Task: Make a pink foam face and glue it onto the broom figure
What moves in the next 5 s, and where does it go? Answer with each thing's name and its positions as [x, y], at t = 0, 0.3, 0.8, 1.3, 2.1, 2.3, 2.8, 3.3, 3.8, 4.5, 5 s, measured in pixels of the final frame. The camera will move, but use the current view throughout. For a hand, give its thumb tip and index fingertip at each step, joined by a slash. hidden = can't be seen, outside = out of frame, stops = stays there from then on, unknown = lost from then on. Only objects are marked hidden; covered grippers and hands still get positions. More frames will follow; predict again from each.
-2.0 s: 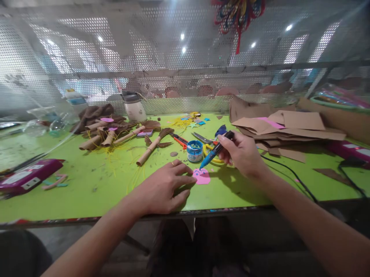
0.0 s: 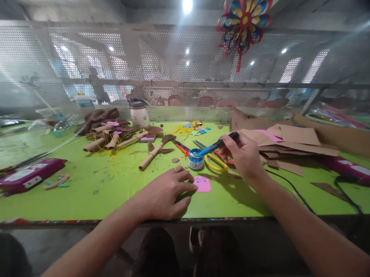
blue and black pen: [216, 145] [222, 152] [217, 162] stops
right hand: [222, 135]/[224, 144] [226, 139]/[228, 149] [216, 150]/[220, 158] [214, 151]/[220, 160] [215, 152]/[220, 159] [216, 150]/[220, 158] stops

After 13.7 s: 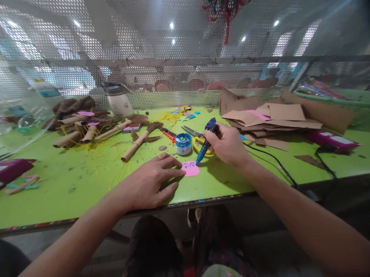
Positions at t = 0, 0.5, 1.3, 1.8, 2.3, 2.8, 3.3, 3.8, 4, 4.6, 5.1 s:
blue and black pen: [207, 144] [206, 145] [197, 147] [195, 150] [195, 150] [203, 121] [187, 132] [202, 123] [206, 129] [197, 149] [196, 149]
right hand: [206, 132]/[208, 138] [205, 132]/[208, 139] [195, 137]/[203, 144] [194, 140]/[200, 146] [194, 139]/[200, 146] [205, 107]/[211, 116] [183, 126]/[189, 132] [208, 107]/[212, 114] [211, 114]/[215, 123] [197, 136]/[204, 145] [196, 137]/[202, 146]

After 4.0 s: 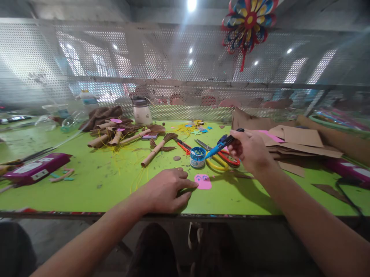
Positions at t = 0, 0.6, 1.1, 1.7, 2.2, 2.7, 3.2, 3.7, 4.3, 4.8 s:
blue and black pen: [223, 145] [213, 162] [212, 162] [212, 162] [211, 162] [213, 161] [212, 161] [211, 162] [212, 161] [214, 160]
right hand: [228, 131]/[232, 140] [214, 150]/[219, 159] [213, 151]/[218, 160] [213, 151]/[218, 159] [212, 151]/[217, 160] [214, 149]/[220, 158] [212, 151]/[218, 159] [212, 151]/[217, 159] [213, 150]/[218, 159] [214, 149]/[220, 159]

